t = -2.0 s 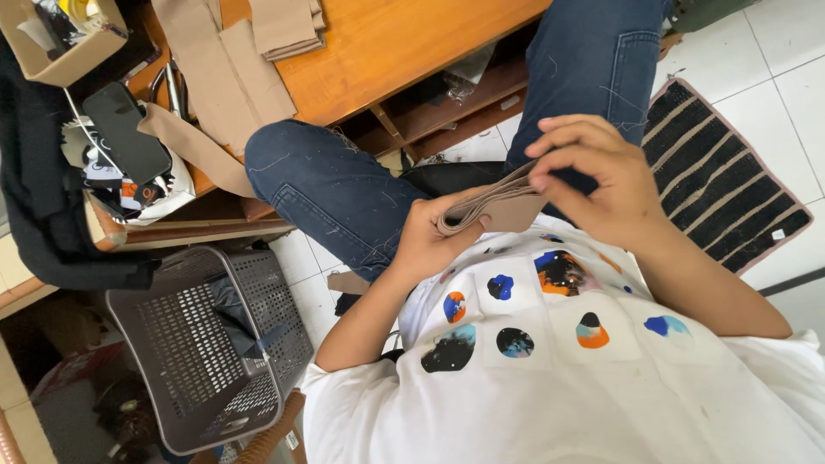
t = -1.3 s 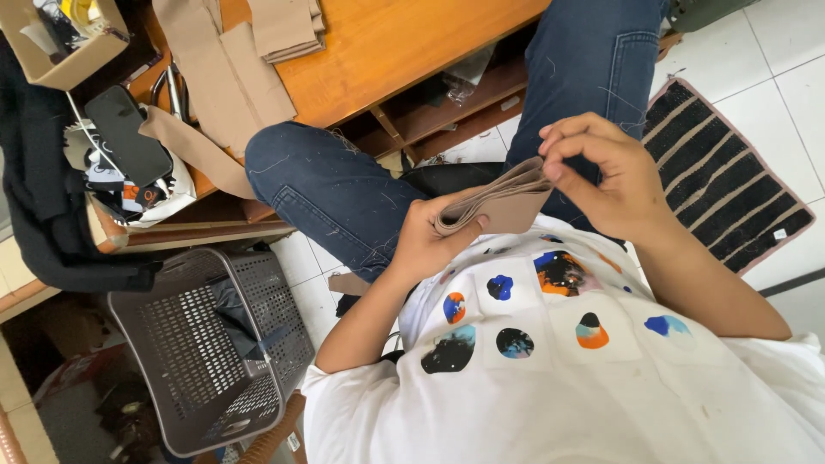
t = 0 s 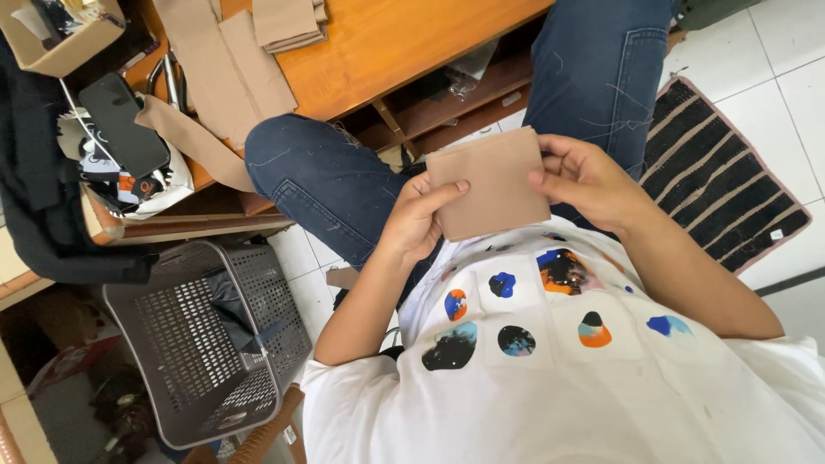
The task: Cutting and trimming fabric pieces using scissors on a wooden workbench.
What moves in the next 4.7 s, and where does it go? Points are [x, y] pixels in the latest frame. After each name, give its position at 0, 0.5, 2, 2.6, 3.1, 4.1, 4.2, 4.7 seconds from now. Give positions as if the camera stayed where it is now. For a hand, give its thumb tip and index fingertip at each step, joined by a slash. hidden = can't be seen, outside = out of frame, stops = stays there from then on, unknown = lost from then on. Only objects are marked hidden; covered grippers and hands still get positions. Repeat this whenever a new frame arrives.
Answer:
stack of folded tan fabric squares: [487, 184] [497, 168] [481, 176] outside [275, 58] outside [283, 14] [285, 4]
left hand: [466, 184]/[469, 170] [479, 204]/[471, 161] [477, 193]/[470, 165] outside [145, 24]/[162, 16] [221, 29]/[246, 38] [213, 24]/[244, 36] [265, 44]/[260, 38]
right hand: [523, 176]/[512, 142] [528, 169]/[524, 130] [502, 180]/[497, 141] outside [271, 35]/[271, 57] outside outside outside

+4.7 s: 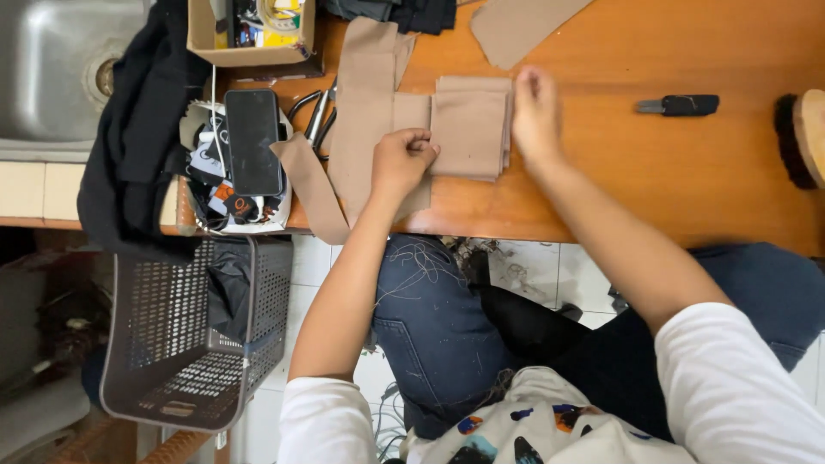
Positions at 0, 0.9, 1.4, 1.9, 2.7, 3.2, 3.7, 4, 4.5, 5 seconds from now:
left hand: [437, 147]/[432, 136] outside outside [636, 228]/[638, 189] [631, 193]/[632, 138] [608, 191]/[617, 143] [629, 200]/[643, 158] outside outside outside
right hand: [517, 77]/[518, 65] [698, 220]/[685, 209] [695, 226]/[685, 218] [619, 225]/[628, 168] [655, 198]/[651, 154] [671, 208]/[666, 170] [689, 230]/[697, 190] [749, 246]/[748, 199] [813, 244]/[814, 203] [764, 313]/[764, 281]

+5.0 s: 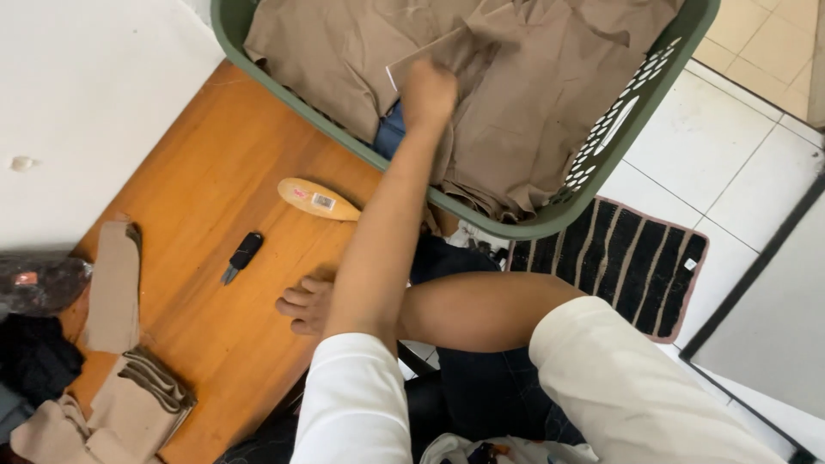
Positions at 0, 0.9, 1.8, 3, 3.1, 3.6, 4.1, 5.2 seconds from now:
bunch of curved tan fabric panels: [322, 58] [269, 137] [140, 316] [191, 352] [182, 373] [172, 361] [224, 350] [216, 359]
long tan fabric strips: [49, 438] [49, 438] [49, 438] [49, 438] [49, 438] [49, 438] [49, 438] outside
left hand: [433, 73]/[441, 68] [194, 173]/[179, 140] [24, 381]/[71, 331] [68, 444]/[119, 376] outside/[99, 387] outside/[80, 391] outside outside
right hand: [452, 292]/[432, 272] [318, 373]/[280, 352] [265, 402]/[248, 368] [145, 373]/[150, 368] [131, 416]/[137, 384] [178, 426]/[171, 389] [208, 394]/[225, 354] [191, 402]/[205, 364]

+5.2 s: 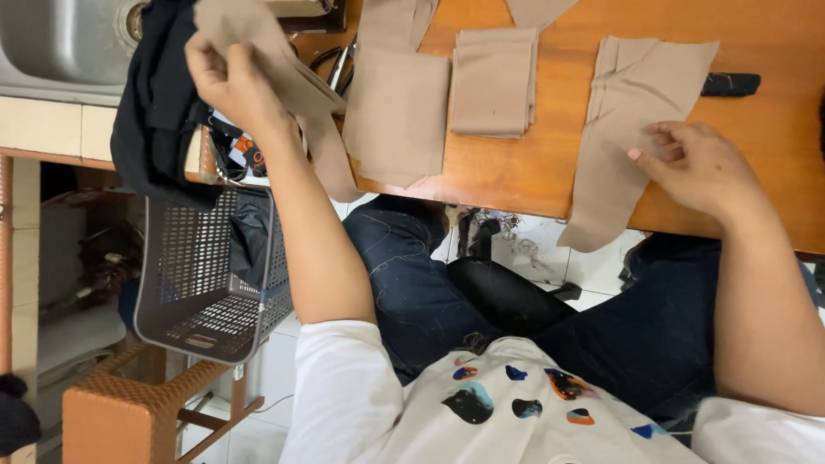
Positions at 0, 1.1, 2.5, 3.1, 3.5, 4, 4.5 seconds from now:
bunch of curved tan fabric panels: [628, 135] [639, 128] [630, 114] [629, 97] stops
long tan fabric strips: [275, 64] [384, 92] [363, 102] stops
left hand: [244, 54]/[231, 44] [381, 34]/[359, 33] [599, 142]/[596, 85] [603, 141]/[596, 117] [598, 141]/[592, 129] [597, 142]/[596, 121] [594, 141]/[598, 115]
right hand: [634, 154]/[647, 134] [635, 159]/[650, 133] [594, 179]/[621, 162] [592, 176]/[624, 147] [591, 180]/[619, 138] [598, 173]/[636, 143] [549, 226]/[579, 201]

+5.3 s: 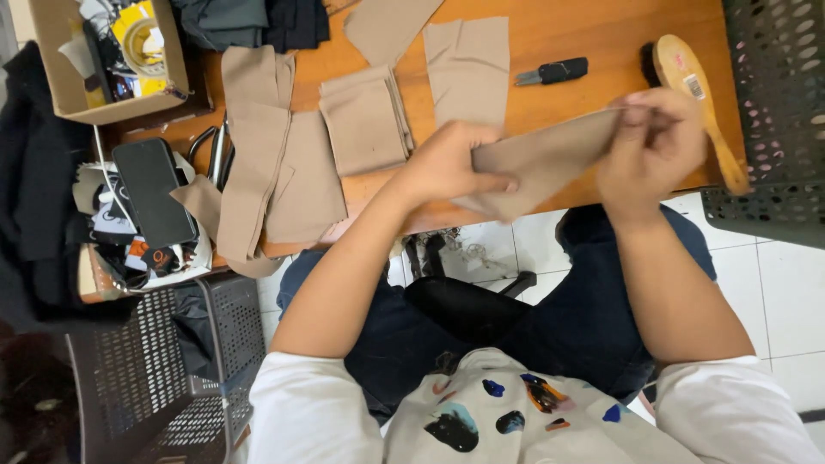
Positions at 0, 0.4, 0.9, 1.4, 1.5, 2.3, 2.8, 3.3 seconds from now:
single tan fabric piece: [541, 161] [514, 176] [483, 190] [470, 393] [477, 430] [501, 458] outside [460, 461]
black thread snips: [554, 72] [554, 72] [587, 91] [593, 446] outside outside outside outside
left hand: [511, 188]/[485, 175] [503, 180]/[522, 169] [436, 191]/[470, 189] [423, 376]/[448, 356] [430, 403]/[454, 380] [483, 455]/[498, 428] outside outside
right hand: [639, 107]/[637, 101] [587, 62]/[585, 24] [599, 111]/[603, 93] outside/[573, 462] outside outside outside outside

